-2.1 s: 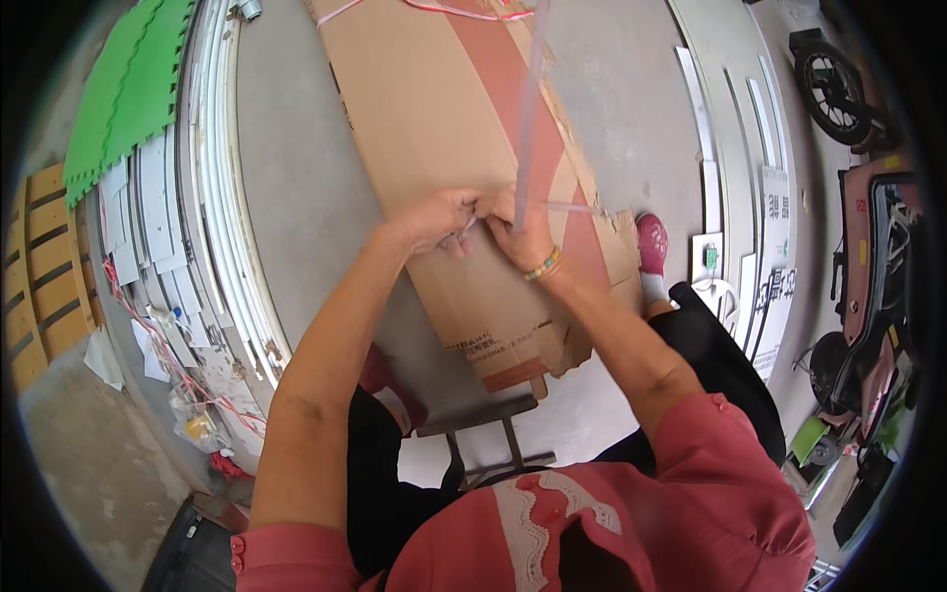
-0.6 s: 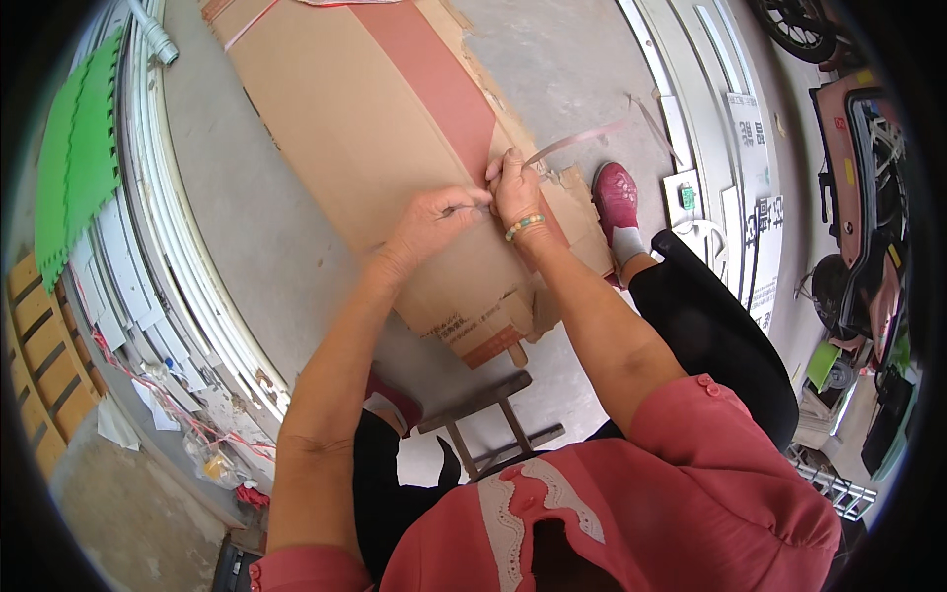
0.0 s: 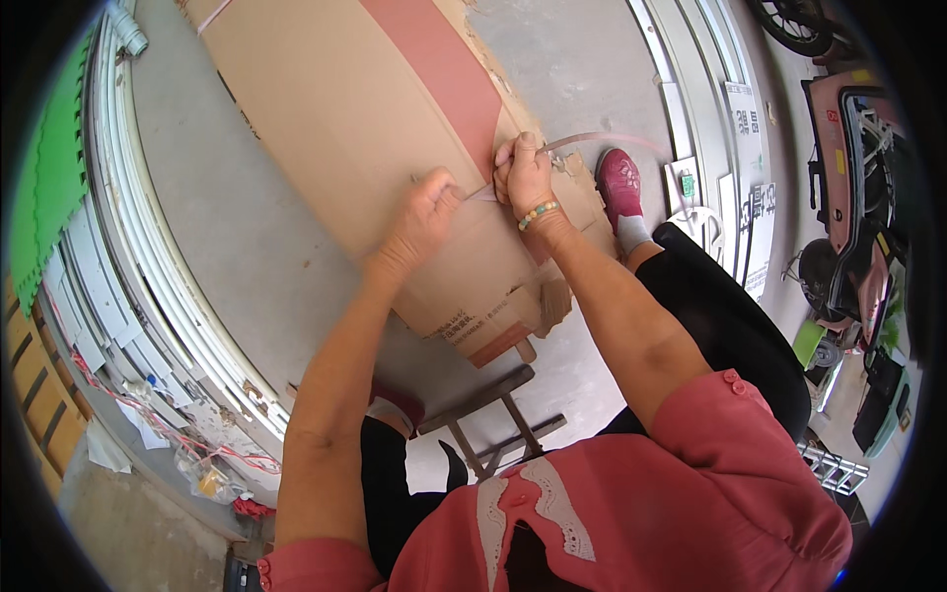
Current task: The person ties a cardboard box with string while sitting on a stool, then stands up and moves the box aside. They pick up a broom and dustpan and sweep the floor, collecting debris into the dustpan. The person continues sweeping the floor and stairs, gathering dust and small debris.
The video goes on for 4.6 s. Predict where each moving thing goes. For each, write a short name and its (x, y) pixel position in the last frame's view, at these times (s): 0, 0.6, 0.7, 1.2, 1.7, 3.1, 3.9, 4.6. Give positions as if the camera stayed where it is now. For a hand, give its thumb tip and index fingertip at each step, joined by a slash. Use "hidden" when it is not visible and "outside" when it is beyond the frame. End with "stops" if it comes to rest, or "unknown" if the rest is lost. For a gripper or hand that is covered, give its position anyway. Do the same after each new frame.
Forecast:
pale pink plastic string: (482, 194) (488, 196) (489, 197) (452, 196) (459, 187) (459, 192) (462, 198) (462, 201)
left hand: (463, 188)/(448, 201) (464, 225)/(444, 218) (471, 233)/(452, 221) (472, 195)/(459, 193) (460, 185)/(449, 204) (455, 154)/(451, 122) (442, 204)/(444, 193) (453, 192)/(459, 202)
right hand: (527, 130)/(503, 162) (542, 137)/(517, 166) (543, 138)/(516, 168) (381, 167)/(414, 178) (464, 201)/(460, 195) (450, 166)/(451, 194) (468, 159)/(465, 177) (476, 192)/(492, 203)

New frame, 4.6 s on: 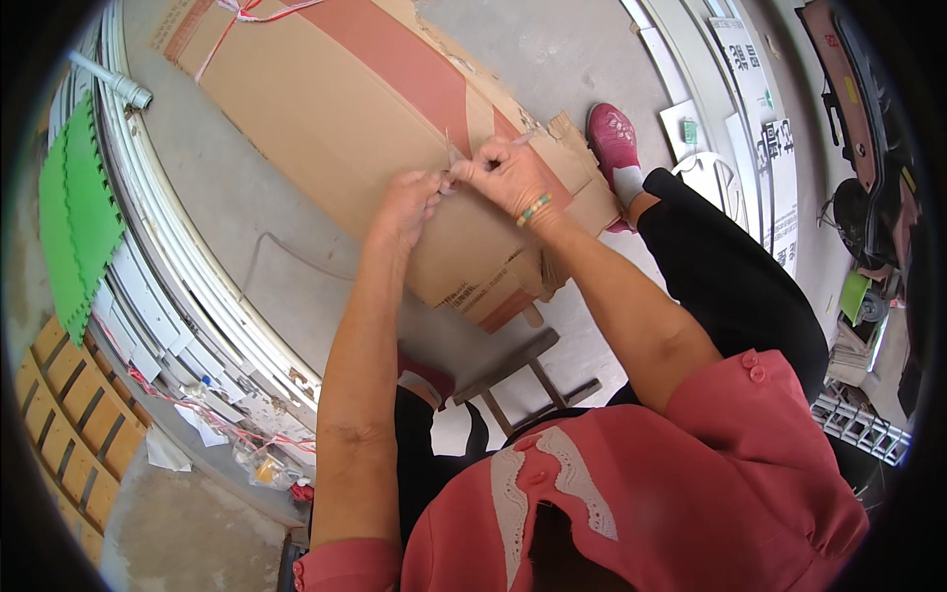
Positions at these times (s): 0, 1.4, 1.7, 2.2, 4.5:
flattened cardboard box bundle: (355, 111) (355, 111) (355, 111) (355, 111) (239, 194)
pale pink plastic string: (448, 179) (460, 182) (454, 185) (430, 187) (220, 306)
left hand: (440, 173)/(448, 181) (426, 190)/(428, 188) (406, 186)/(412, 185) (418, 190)/(412, 190) (225, 325)/(209, 316)
right hand: (457, 169)/(476, 176) (457, 191)/(467, 194) (470, 199)/(479, 202) (441, 194)/(446, 167) (329, 324)/(348, 287)

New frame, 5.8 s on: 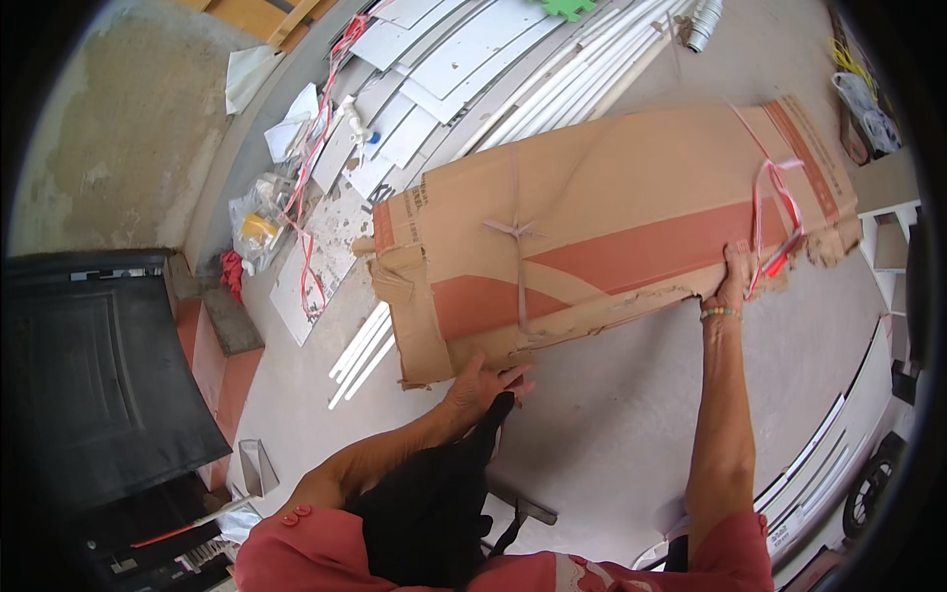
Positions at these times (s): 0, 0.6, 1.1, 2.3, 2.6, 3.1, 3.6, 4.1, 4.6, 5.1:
flattened cardboard box bundle: (621, 219) (646, 338) (739, 341) (752, 432) (754, 435) (803, 496) hidden hidden hidden hidden
left hand: (484, 351)/(511, 348) (490, 374)/(513, 366) (479, 411)/(514, 368) (520, 525)/(533, 506) (546, 527)/(561, 507) (467, 556)/(467, 510) unknown
right hand: (729, 245)/(725, 235) (702, 424)/(707, 413) (750, 464)/(755, 444) (785, 539)/(773, 512) (774, 539)/(764, 515) outside/(774, 561) unknown

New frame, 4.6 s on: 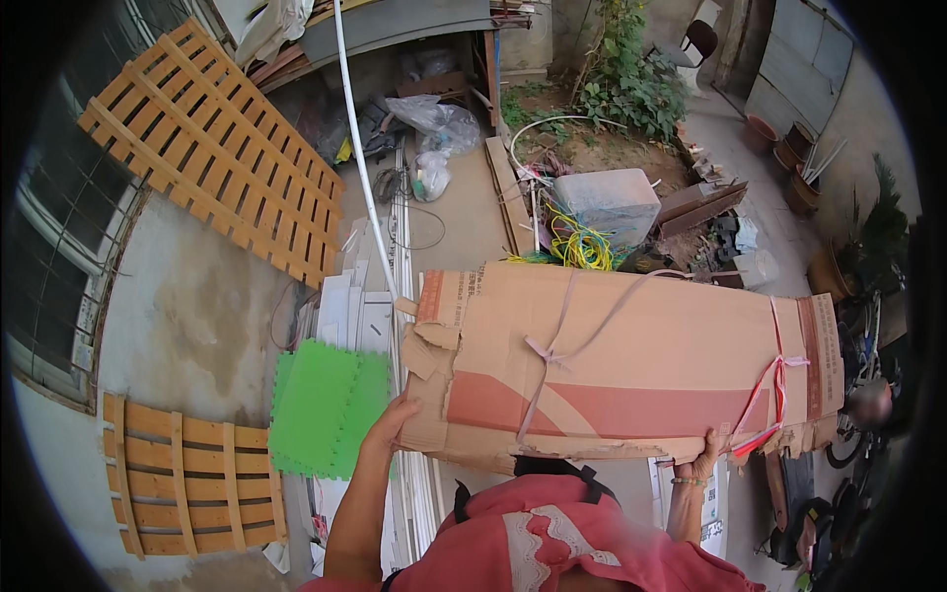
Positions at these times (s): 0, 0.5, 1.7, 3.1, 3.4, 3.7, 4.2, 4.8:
flattened cardboard box bundle: (636, 367) (565, 224) (468, 87) (410, 106) (402, 103) (397, 88) (413, 92) (403, 101)
left hand: (417, 404)/(425, 388) (389, 284)/(399, 282) (396, 158)/(404, 169) (365, 149)/(370, 166) (358, 150)/(363, 158) (371, 134)/(374, 140) (410, 123)/(415, 133) (443, 192)/(444, 201)

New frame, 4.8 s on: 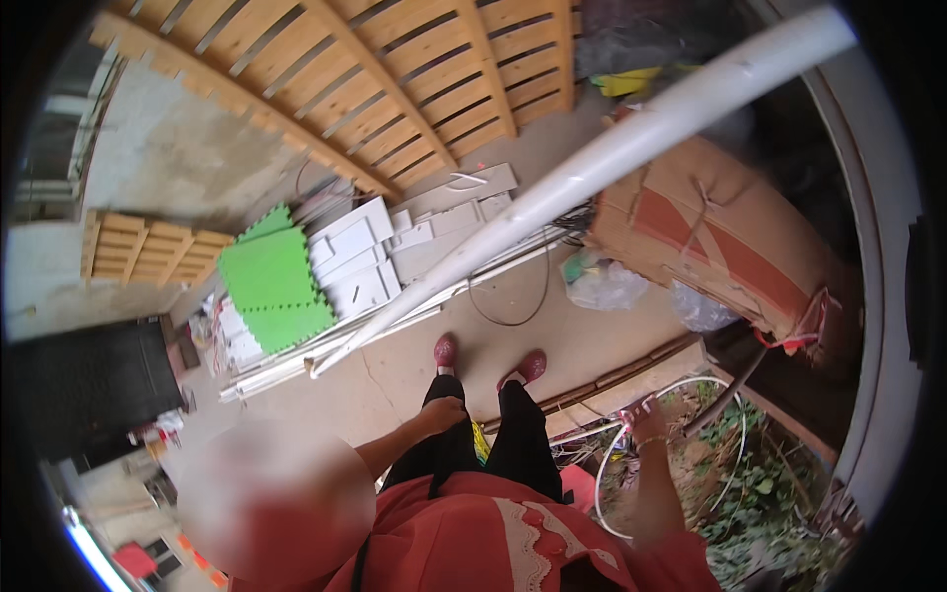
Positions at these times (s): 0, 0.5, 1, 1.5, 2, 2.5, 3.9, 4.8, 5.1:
left hand: (464, 414)/(461, 409) (373, 455)/(373, 447) (326, 480)/(328, 477) (356, 502)/(360, 507) (344, 523)/(353, 527) (281, 510)/(285, 509) (230, 507)/(235, 507) (240, 465)/(241, 466) (244, 473)/(247, 473)
right hand: (657, 398)/(646, 399) (616, 442)/(612, 446) (514, 390)/(517, 397) (421, 306)/(422, 309) (376, 300)/(371, 314) (264, 364)/(274, 364) (185, 401)/(190, 397) (160, 389)/(157, 389) (159, 388)/(162, 385)

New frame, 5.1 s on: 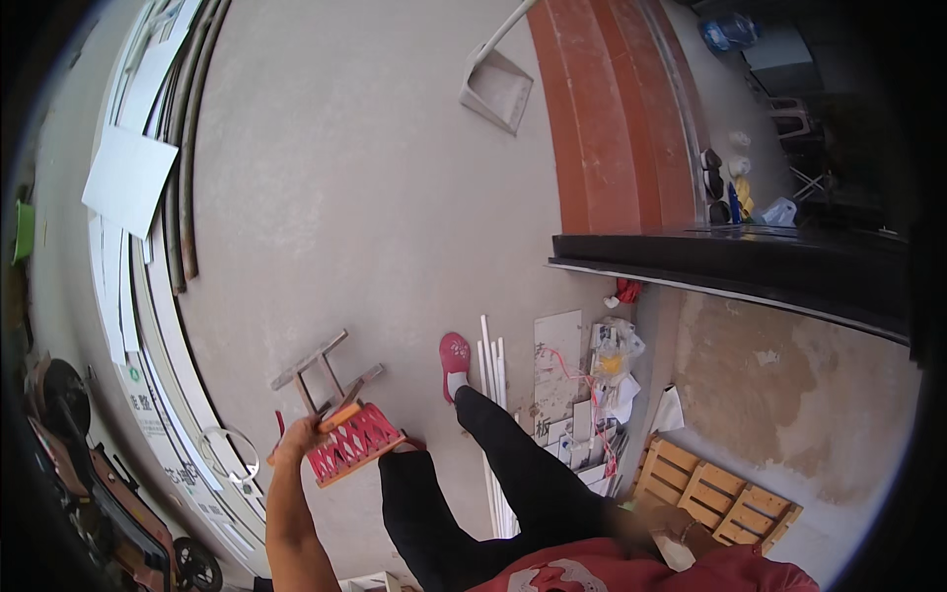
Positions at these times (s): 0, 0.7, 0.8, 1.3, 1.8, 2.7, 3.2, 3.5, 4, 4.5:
wooden folding stool with red woven seat: (340, 429) (259, 439) (236, 426) (101, 259) (144, 89) outside hidden hidden hidden hidden
left hand: (329, 436)/(320, 422) (215, 348)/(216, 335) (197, 300)/(202, 290) (144, 117)/(154, 127) (159, 40)/(166, 61) unknown
right hand: (657, 516)/(651, 517) (594, 393)/(588, 390) (581, 372)/(574, 371) (544, 186)/(545, 192) outside outside outside outside unknown

